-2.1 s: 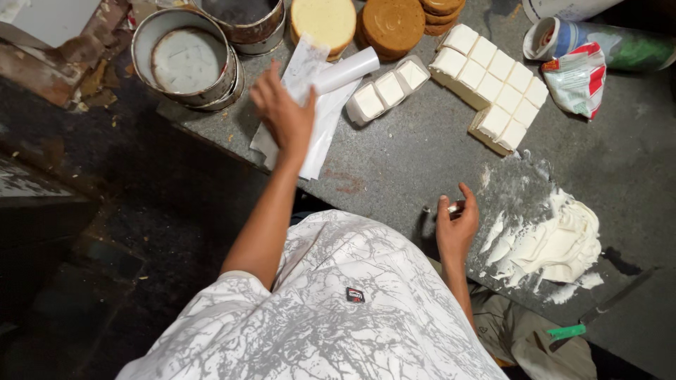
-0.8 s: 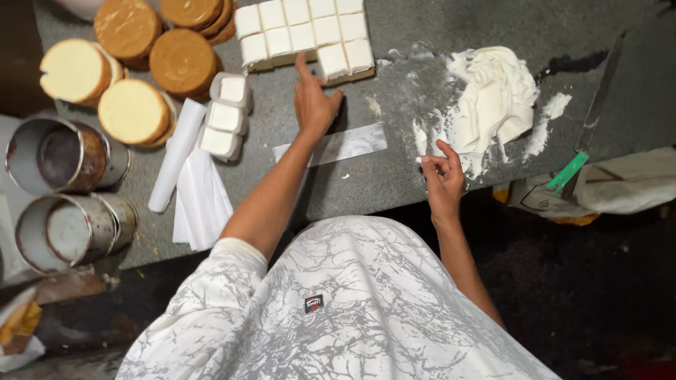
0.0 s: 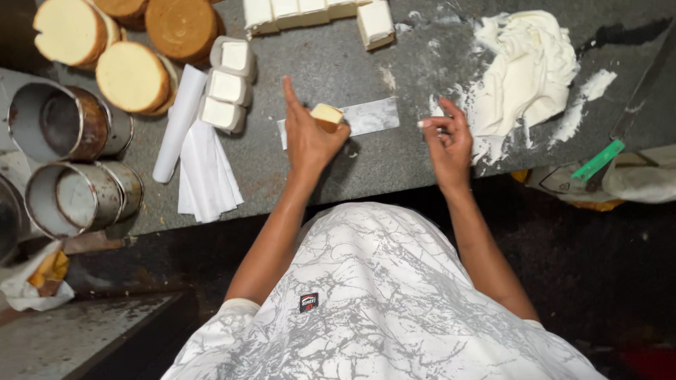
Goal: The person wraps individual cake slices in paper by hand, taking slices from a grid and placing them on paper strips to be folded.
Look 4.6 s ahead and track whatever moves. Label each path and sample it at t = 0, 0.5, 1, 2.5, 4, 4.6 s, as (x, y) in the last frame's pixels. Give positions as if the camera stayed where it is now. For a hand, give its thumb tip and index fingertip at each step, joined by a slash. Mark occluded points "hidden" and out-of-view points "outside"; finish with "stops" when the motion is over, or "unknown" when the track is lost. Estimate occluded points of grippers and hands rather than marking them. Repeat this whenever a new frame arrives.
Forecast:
white paper strip: (354, 119) (338, 95) (354, 94) (365, 90) (369, 83) (350, 93)
frosted square cake slice: (326, 116) (322, 118) (332, 115) (342, 103) stops
left hand: (345, 125)/(280, 74) (351, 140)/(295, 97) (342, 134)/(308, 97) (346, 124)/(332, 109) (352, 124)/(334, 108) (351, 124)/(334, 107)
right hand: (426, 123)/(440, 100) (364, 118)/(370, 81) (358, 123)/(365, 94) (395, 97)/(414, 77) (384, 85)/(388, 86) (349, 112)/(354, 107)

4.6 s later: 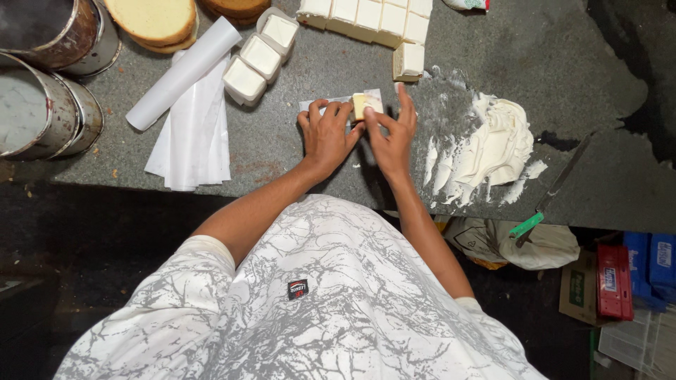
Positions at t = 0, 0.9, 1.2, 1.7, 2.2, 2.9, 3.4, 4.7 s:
white paper strip: (364, 99) (337, 106) (341, 95) (379, 90) (355, 90) (223, 83) (224, 91) (224, 91)
frosted square cake slice: (367, 106) (358, 103) (358, 103) (367, 91) (349, 91) (223, 80) (224, 88) (224, 88)
white paper strip: (183, 74) (183, 74) (183, 74) (183, 74) (183, 74) (183, 74) (177, 16) (382, 135)
left hand: (361, 127)/(351, 105) (322, 116)/(298, 98) (320, 91)/(307, 92) (373, 107)/(367, 101) (350, 110)/(335, 45) (253, 99)/(186, 40) (184, 76)/(165, 57) (354, 138)/(369, 114)
right hand: (368, 115)/(368, 113) (385, 130)/(398, 112) (360, 136)/(371, 121) (347, 149)/(368, 109) (368, 138)/(385, 116) (356, 138)/(372, 117) (356, 138)/(372, 117) (447, 154)/(469, 143)

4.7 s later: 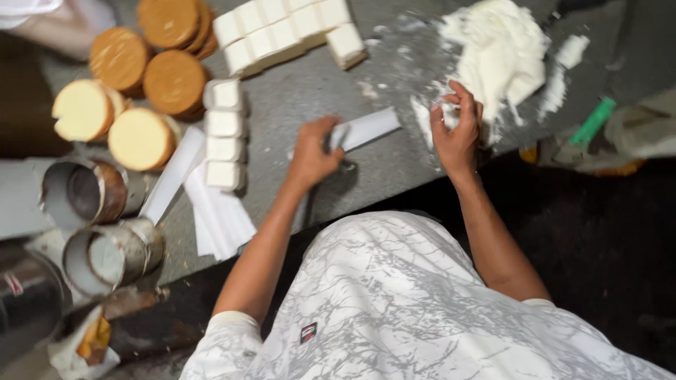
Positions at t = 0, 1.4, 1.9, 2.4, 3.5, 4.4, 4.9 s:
white paper strip: (359, 131) (354, 138) (340, 140) (350, 134) (357, 133) (331, 132) (330, 130)
frosted square cake slice: (346, 45) (333, 145) (321, 148) (322, 146) (333, 143) stops
left hand: (337, 147)/(338, 119) (326, 148)/(299, 127) (324, 176)/(297, 149) (326, 167)/(312, 153) (331, 165)/(320, 151) stops
right hand: (435, 109)/(452, 83) (365, 138)/(379, 102) (357, 153)/(362, 112) (336, 177)/(324, 135) (390, 133)/(396, 124) (340, 146)/(343, 143) (330, 156)/(333, 126)

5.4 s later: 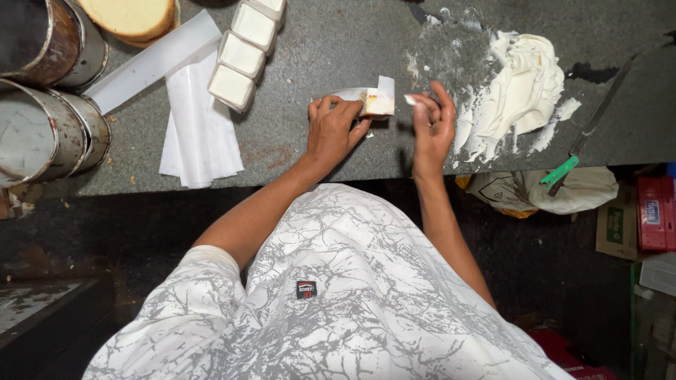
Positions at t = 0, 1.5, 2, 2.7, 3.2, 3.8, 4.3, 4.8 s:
white paper strip: (378, 93) (389, 92) (398, 91) (367, 98) (235, 123) stops
frosted square cake slice: (378, 102) (379, 98) (391, 94) (365, 100) (235, 119) (230, 116) stops
white paper strip: (152, 63) (152, 63) (152, 63) (152, 63) (152, 63) (178, 55) (198, 17) (365, 104)
left hand: (367, 123)/(361, 105) (351, 94)/(349, 71) (370, 113)/(377, 94) (362, 113)/(344, 52) (256, 136)/(184, 84) (189, 83)/(165, 61) (172, 59)/(174, 51) (366, 114)/(390, 102)
right hand: (418, 107)/(434, 85) (361, 141)/(373, 113) (360, 145)/(374, 114) (379, 132)/(386, 112) (386, 120)/(392, 103) (370, 120)/(372, 98) (381, 125)/(384, 105) (421, 127)/(430, 110)

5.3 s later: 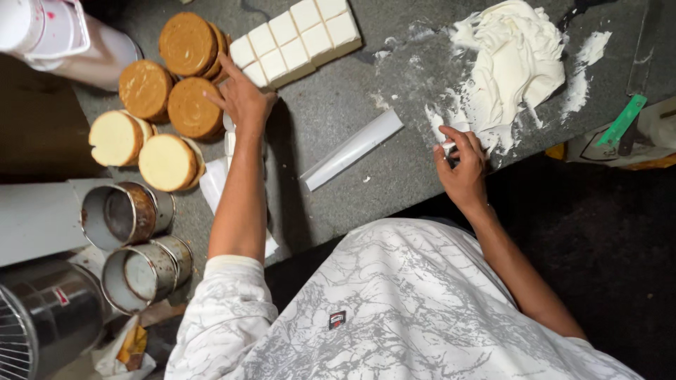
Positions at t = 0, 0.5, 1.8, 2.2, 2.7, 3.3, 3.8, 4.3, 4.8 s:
white paper strip: (353, 150) (353, 150) (353, 150) (353, 150) (328, 141) (327, 141) (345, 131) (350, 132) (329, 139)
frosted square cake slice: (255, 76) (267, 82) (314, 156) (311, 151) (295, 161) (292, 161) (301, 157) (304, 152) (308, 156)
left hand: (272, 96)/(216, 54) (275, 105)/(231, 53) (314, 156)/(291, 145) (320, 153)/(304, 156) (324, 167)/(305, 164) (324, 168)/(307, 163) (325, 167)/(308, 160) (326, 163)/(309, 158) (328, 168)/(313, 161)
right hand: (437, 148)/(441, 128) (437, 138)/(443, 116) (454, 120)/(456, 75) (404, 136)/(418, 90) (326, 179)/(324, 126) (324, 179)/(306, 137) (353, 128)/(375, 129) (370, 128)/(372, 128) (332, 149)/(335, 146)

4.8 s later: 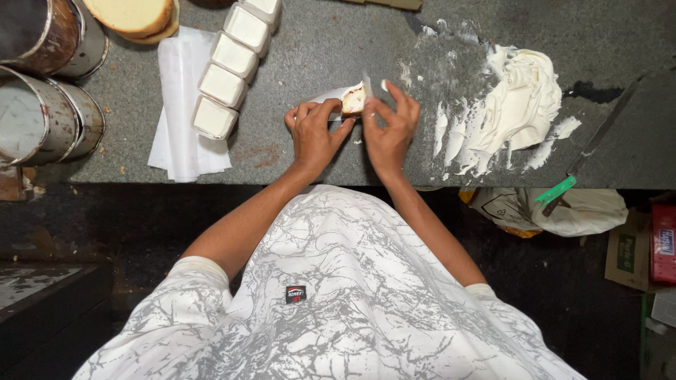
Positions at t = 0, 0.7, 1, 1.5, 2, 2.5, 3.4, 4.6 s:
white paper strip: (357, 93) (350, 93) (334, 102) (332, 90) (362, 78) (350, 87) (325, 73) (330, 10)
frosted square cake slice: (354, 100) (356, 104) (356, 102) (356, 102) (367, 83) (352, 90) (317, 78) (319, 11)
left hand: (352, 123)/(339, 107) (352, 122)/(342, 104) (322, 119)/(292, 104) (319, 82)/(312, 87) (374, 96)/(367, 92) (342, 79)/(328, 51) (338, 100)/(289, 39) (200, 120)/(178, 118)
right hand: (367, 106)/(368, 104) (357, 135)/(371, 93) (414, 117)/(422, 88) (368, 129)/(373, 110) (346, 142)/(361, 103) (341, 142)/(360, 105) (363, 120)/(366, 110) (318, 46)/(350, 9)

